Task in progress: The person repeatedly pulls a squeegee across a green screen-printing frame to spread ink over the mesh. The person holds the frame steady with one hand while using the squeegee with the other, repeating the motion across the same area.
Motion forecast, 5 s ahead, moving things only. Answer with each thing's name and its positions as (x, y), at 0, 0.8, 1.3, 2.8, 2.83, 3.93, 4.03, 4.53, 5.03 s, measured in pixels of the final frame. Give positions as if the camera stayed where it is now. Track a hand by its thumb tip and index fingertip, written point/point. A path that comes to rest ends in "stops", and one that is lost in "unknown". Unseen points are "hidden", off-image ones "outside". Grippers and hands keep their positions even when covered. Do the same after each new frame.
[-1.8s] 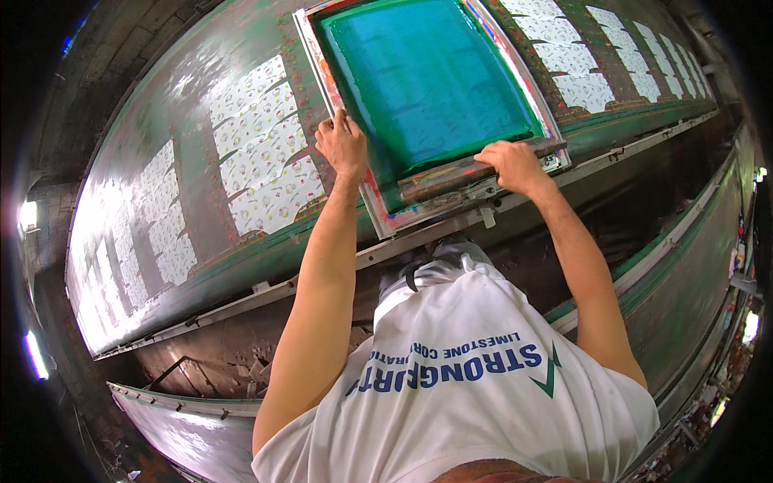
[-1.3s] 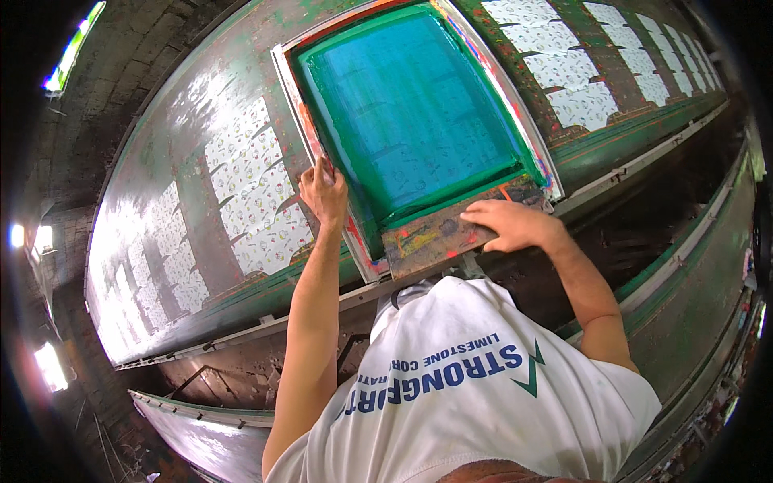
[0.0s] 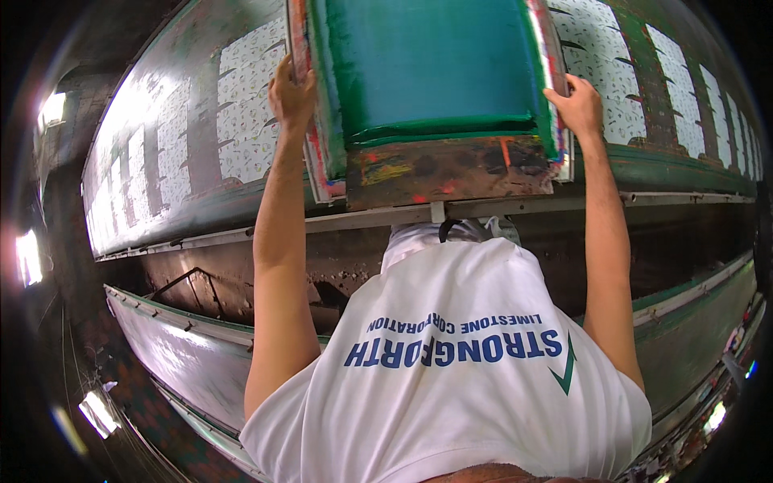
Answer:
green screen-printing frame: (429, 70) (428, 80) (427, 88) (420, 84) (419, 82) (420, 67) (420, 67) (419, 72) (414, 75)
paint-stained wooden squeegee: (449, 171) (446, 183) (440, 186) (450, 160) (449, 157) outside outside (428, 61) (449, 150)
left hand: (313, 71)/(292, 54) (323, 93)/(302, 78) (322, 98)/(308, 86) (333, 93)/(332, 85) (333, 93)/(331, 85) (325, 102)/(321, 91) (324, 101)/(322, 92) (328, 95)/(325, 87) (333, 88)/(332, 81)
right hand: (549, 90)/(569, 76) (531, 109)/(550, 94) (524, 114)/(545, 99) (472, 164)/(453, 146) (470, 162)/(452, 143) outside outside (442, 57)/(430, 56) (463, 150)/(446, 138)

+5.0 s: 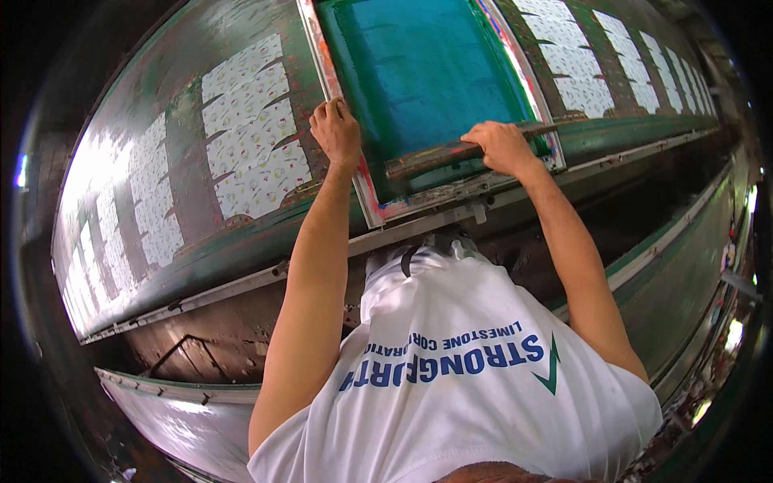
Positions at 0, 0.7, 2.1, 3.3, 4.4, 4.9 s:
green screen-printing frame: (423, 85) (425, 85) (274, 123) (263, 154) (258, 147) (252, 153)
paint-stained wooden squeegee: (471, 149) (470, 184) (309, 217) (291, 243) (275, 238) (281, 225)
left hand: (342, 104)/(339, 98) (349, 111)/(334, 100) (194, 151)/(181, 144) (196, 191)/(179, 184) (196, 183)/(194, 174) (201, 180)/(197, 170)
right hand: (484, 146)/(467, 138) (498, 191)/(473, 171) (412, 120)/(423, 100) (368, 162)/(383, 141) (300, 252)/(274, 244) (301, 222)/(283, 209)

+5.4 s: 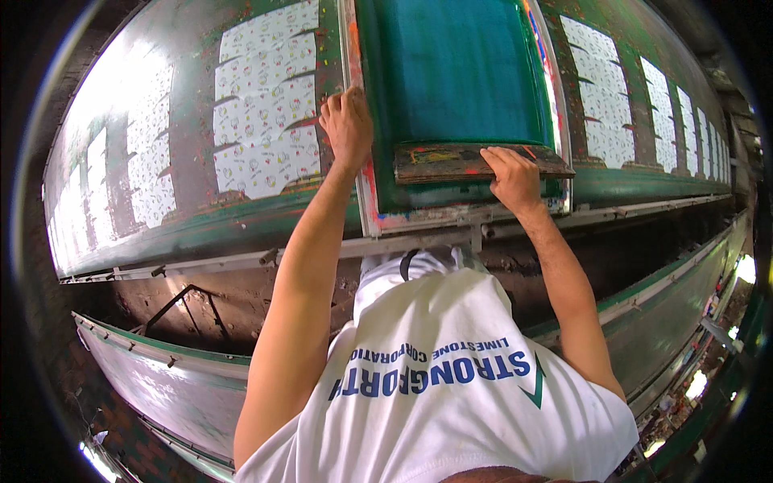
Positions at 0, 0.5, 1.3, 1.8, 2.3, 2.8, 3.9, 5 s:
green screen-printing frame: (459, 91) (452, 81) (455, 86) (454, 90) (452, 89) (452, 86) (283, 88) (268, 132)
paint-stained wooden squeegee: (483, 163) (455, 7) (452, 16) (483, 172) (483, 194) (472, 208) (290, 202) (284, 226)
left hand: (359, 99)/(354, 87) (352, 110)/(349, 94) (352, 108)/(353, 92) (360, 101)/(358, 85) (360, 100)/(357, 84) (360, 109)/(348, 90) (198, 111)/(181, 101) (198, 154)/(185, 148)
right hand: (497, 169)/(484, 148) (459, 12)/(450, 6) (466, 19)/(457, 16) (495, 167)/(479, 157) (493, 194)/(481, 179) (513, 177)/(515, 151) (419, 121)/(442, 106) (377, 153)/(397, 140)

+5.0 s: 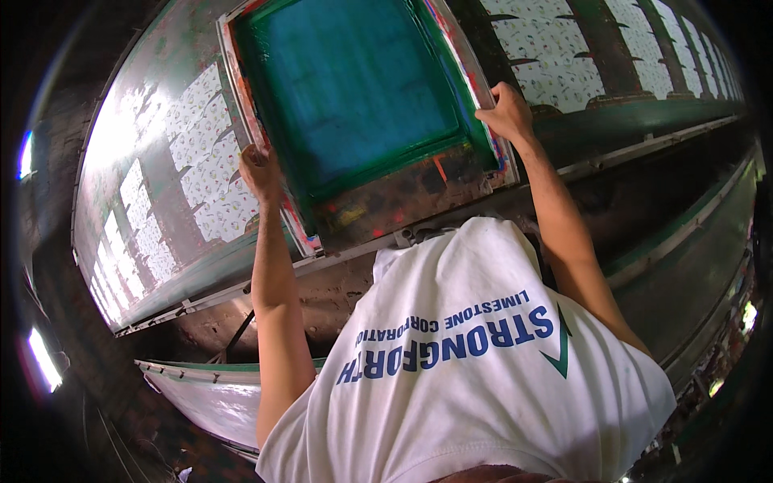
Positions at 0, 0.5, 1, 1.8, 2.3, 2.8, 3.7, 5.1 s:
green screen-printing frame: (360, 106) (361, 101) (356, 98) (350, 100) (351, 91) (346, 85) (346, 90) (356, 91)
paint-stained wooden squeegee: (402, 198) (401, 200) (405, 196) (414, 176) (381, 112) outside (321, 14) (413, 195)
left hand: (272, 148)/(253, 145) (266, 147)/(257, 141) (270, 139)/(259, 134) (275, 137)/(266, 130) (274, 143)/(263, 132) (274, 151)/(266, 134) (273, 149)/(265, 132) (284, 139)/(270, 123)
right hand: (480, 110)/(494, 96) (476, 114)/(493, 90) (438, 213)/(408, 195) (431, 176)/(406, 164) (394, 110)/(372, 100) outside (343, 8)/(334, 10) (436, 212)/(404, 189)

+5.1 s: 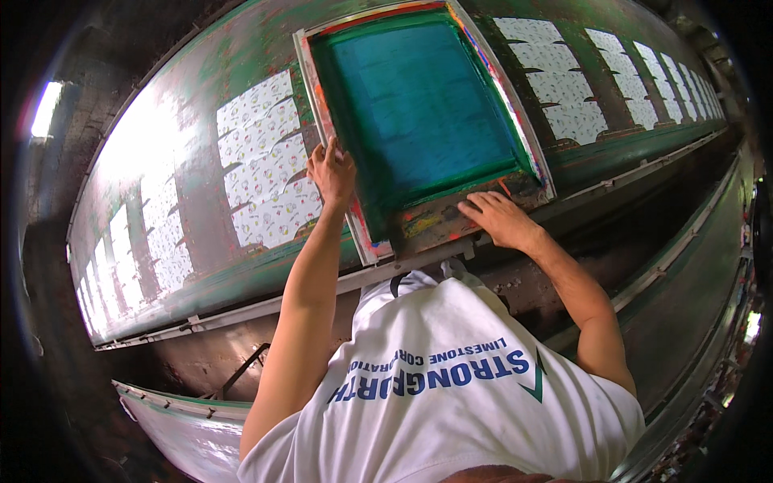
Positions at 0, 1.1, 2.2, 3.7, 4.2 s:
green screen-printing frame: (419, 121) (357, 113) (270, 193) (280, 182) (269, 178)
paint-stained wooden squeegee: (465, 216) (402, 221) (305, 273) (287, 276) (290, 257)
left hand: (345, 155)/(334, 137) (266, 142)/(246, 126) (208, 216)/(187, 205) (215, 217)/(207, 208) (212, 211)/(211, 202)
right hand: (489, 228)/(463, 206) (495, 128)/(496, 112) (368, 177)/(385, 153) (308, 294)/(302, 283) (304, 252)/(292, 244)

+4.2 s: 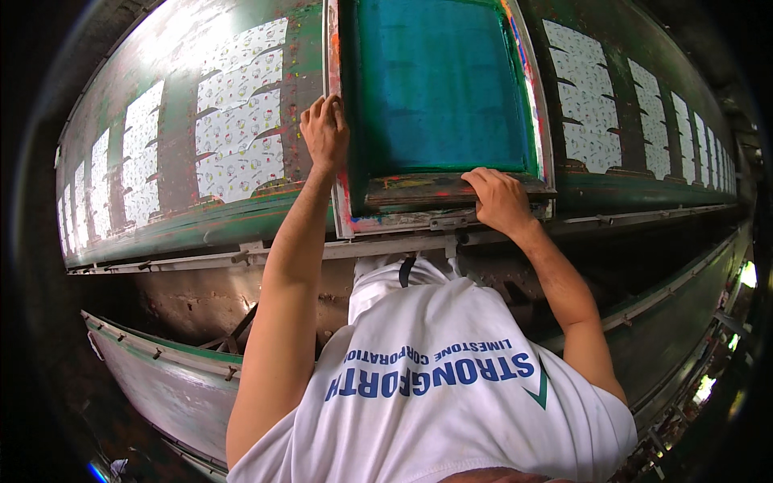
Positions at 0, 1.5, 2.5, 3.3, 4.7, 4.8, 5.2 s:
green screen-printing frame: (440, 97) (435, 91) (434, 86) (435, 97) (432, 92) (433, 90) (425, 82)
paint-stained wooden squeegee: (459, 191) (463, 181) outside (454, 133) (454, 210) stops
left hand: (338, 106)/(335, 95) (346, 111)/(342, 92) (334, 126)/(333, 101) (340, 116)/(336, 94) (339, 118)/(333, 97) (341, 122)/(335, 101) (333, 105)/(313, 77)
right hand: (481, 190)/(470, 177) (483, 191)/(468, 168) outside (471, 130)/(456, 125) (525, 149)/(545, 136) (526, 153)/(543, 139) (538, 150)/(543, 140)

